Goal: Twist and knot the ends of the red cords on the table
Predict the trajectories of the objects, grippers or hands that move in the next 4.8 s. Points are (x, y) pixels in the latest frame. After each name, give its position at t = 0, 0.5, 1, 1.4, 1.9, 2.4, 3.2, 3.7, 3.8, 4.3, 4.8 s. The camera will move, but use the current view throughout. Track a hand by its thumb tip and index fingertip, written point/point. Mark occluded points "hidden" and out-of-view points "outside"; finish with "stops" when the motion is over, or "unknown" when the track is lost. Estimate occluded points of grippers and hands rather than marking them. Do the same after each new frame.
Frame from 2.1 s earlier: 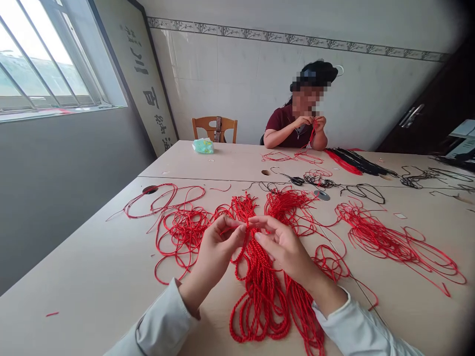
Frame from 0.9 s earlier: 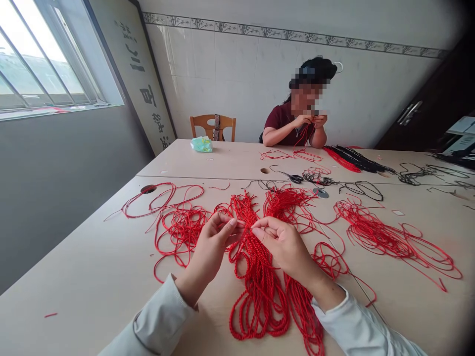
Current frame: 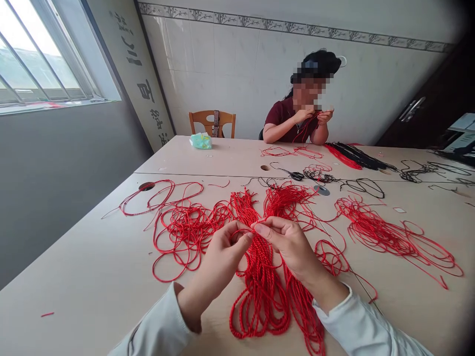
left hand: (255, 231)/(252, 238) (251, 226)/(248, 237) (243, 223)/(244, 235) (240, 221)/(247, 228) (259, 235)/(255, 231) (249, 231)/(243, 236) (252, 229)/(247, 233) (254, 230)/(252, 229) (253, 228)/(250, 231) (248, 227)/(249, 230) (249, 227)/(247, 234)
right hand: (256, 225)/(253, 229) (257, 225)/(254, 229) (252, 230)/(251, 238) (259, 225)/(256, 231) (257, 230)/(257, 235) (251, 236)/(252, 245) (254, 233)/(253, 241) (260, 226)/(260, 232) (259, 227)/(258, 233) (259, 227)/(257, 234) (254, 233)/(254, 240)

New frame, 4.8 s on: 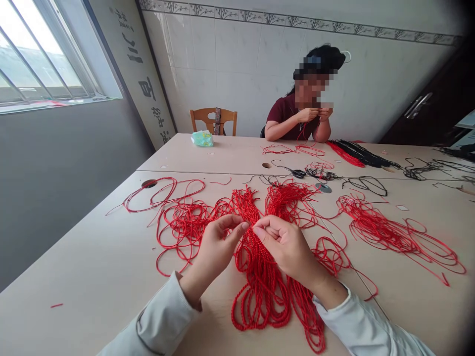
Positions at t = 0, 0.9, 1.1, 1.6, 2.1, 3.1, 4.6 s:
left hand: (250, 224)/(248, 231) (255, 225)/(253, 230) (245, 218)/(244, 223) (253, 223)/(251, 231) (253, 223)/(249, 232) (250, 225)/(239, 236) (254, 228)/(255, 238)
right hand: (256, 229)/(256, 236) (261, 222)/(260, 228) (257, 232)/(256, 236) (262, 224)/(259, 222) (257, 223)/(257, 224) (251, 238)/(250, 223) (258, 222)/(259, 228)

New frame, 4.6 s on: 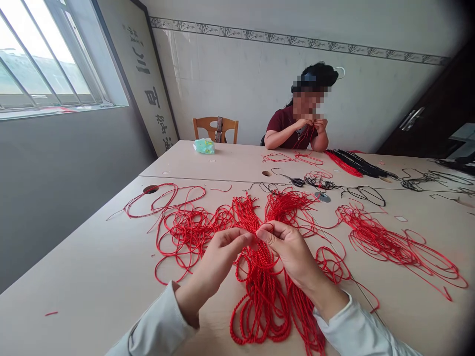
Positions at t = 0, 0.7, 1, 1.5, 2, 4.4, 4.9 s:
thin red cord: (255, 235) (255, 235) (255, 235) (253, 232) (253, 233) (229, 206) (256, 234)
left hand: (254, 236)/(256, 246) (260, 238)/(253, 248) (257, 236)/(253, 244) (257, 234)/(250, 246) (255, 237)/(251, 246) (154, 189)/(149, 189) (254, 240)/(257, 245)
right hand: (258, 230)/(259, 236) (257, 231)/(261, 238) (256, 229)/(257, 236) (261, 225)/(256, 227) (257, 229)/(257, 227) (293, 208)/(294, 206) (265, 228)/(264, 230)

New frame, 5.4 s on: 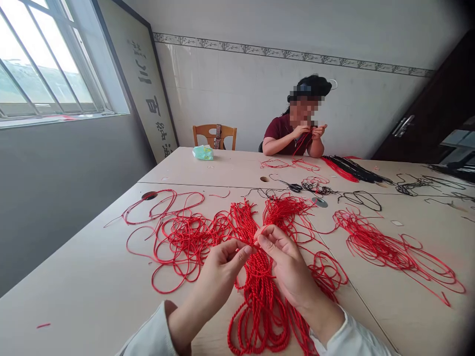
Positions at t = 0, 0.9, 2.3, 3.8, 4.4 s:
left hand: (257, 247)/(252, 260) (260, 250)/(254, 259) (248, 251)/(254, 253) (250, 247)/(251, 270) (251, 247)/(248, 264)

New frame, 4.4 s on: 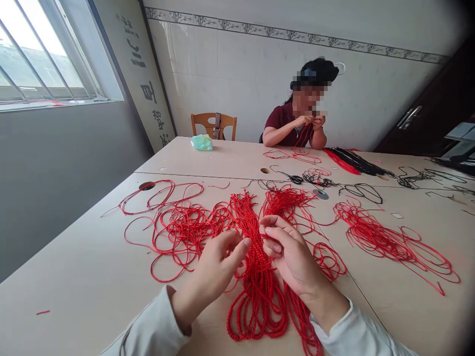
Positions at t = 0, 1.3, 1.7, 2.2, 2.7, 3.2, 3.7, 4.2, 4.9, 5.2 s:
thin red cord: (255, 236) (250, 238) (245, 236) (246, 237) (243, 241) (244, 238) (242, 235) (242, 235) (254, 225) (250, 226)
left hand: (251, 238)/(248, 254) (256, 240)/(254, 247) (245, 234)/(244, 237) (249, 235)/(242, 239) (244, 235)/(228, 243) (243, 236)/(228, 243) (242, 228)/(230, 241) (245, 226)/(238, 242) (243, 237)/(254, 226) (247, 235)/(248, 228)
right hand: (265, 229)/(263, 225) (254, 229)/(254, 240) (251, 233)/(248, 237) (247, 238)/(245, 239) (243, 245)/(242, 243) (247, 236)/(244, 246) (245, 235)/(245, 244) (242, 236)/(241, 241) (257, 219)/(257, 226) (255, 222)/(253, 226)

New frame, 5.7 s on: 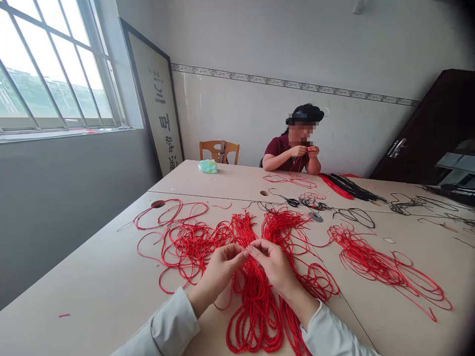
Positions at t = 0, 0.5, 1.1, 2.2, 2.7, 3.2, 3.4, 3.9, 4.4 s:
thin red cord: (247, 251) (243, 250) (242, 249) (249, 240) (252, 244) (251, 245) (245, 243) (237, 243) (189, 239)
left hand: (252, 251)/(249, 258) (247, 247)/(240, 255) (249, 246)/(242, 255) (252, 242)/(248, 246) (252, 246)/(250, 252) (255, 245)/(247, 256) (244, 239)/(243, 249) (236, 232)/(233, 236) (179, 211)/(178, 207)
right hand: (247, 246)/(247, 252) (246, 247)/(245, 255) (245, 248)/(246, 252) (252, 236)/(253, 243) (254, 240)/(254, 247) (253, 239)/(252, 245) (249, 242)/(248, 253) (248, 246)/(249, 259) (253, 256)/(253, 263)

